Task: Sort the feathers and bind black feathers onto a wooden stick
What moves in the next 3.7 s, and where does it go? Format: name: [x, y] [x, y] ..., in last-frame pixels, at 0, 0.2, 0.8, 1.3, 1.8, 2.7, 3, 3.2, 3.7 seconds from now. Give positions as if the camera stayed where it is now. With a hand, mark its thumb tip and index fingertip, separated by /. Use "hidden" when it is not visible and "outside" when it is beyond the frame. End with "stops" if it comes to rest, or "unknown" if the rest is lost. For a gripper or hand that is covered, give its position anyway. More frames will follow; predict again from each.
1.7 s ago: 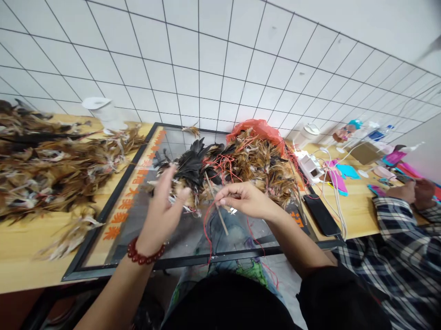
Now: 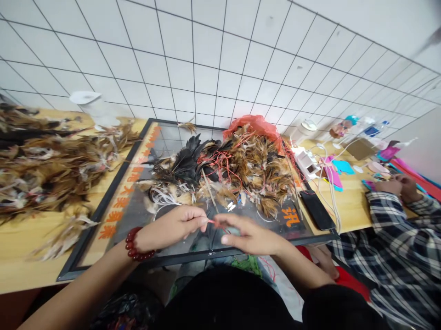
bunch of black feathers: [185, 162] [185, 162] [185, 162] [185, 162] [185, 158] [188, 155] [193, 158] [190, 149] [198, 159]
length of red string: [211, 221] [203, 208] [215, 194] [223, 177] [245, 216] stops
thin wooden stick: [210, 194] [210, 194] [214, 179] [176, 205] [163, 220] [175, 182] [184, 206] [175, 220] [209, 220]
left hand: [210, 219]/[202, 233] [193, 210]/[187, 222] [190, 189]/[189, 199] [158, 183]/[161, 186] [154, 195]/[157, 194] [186, 178]/[189, 174] [208, 189]/[205, 200] [197, 180]/[201, 188] [210, 191]/[214, 198]
right hand: [225, 240]/[217, 229] [215, 209]/[216, 222] [217, 202]/[220, 208] [225, 176]/[222, 183] [185, 168]/[181, 161] [215, 161]/[212, 164] [211, 166]/[210, 169] [222, 154]/[219, 154] [202, 182]/[207, 191]

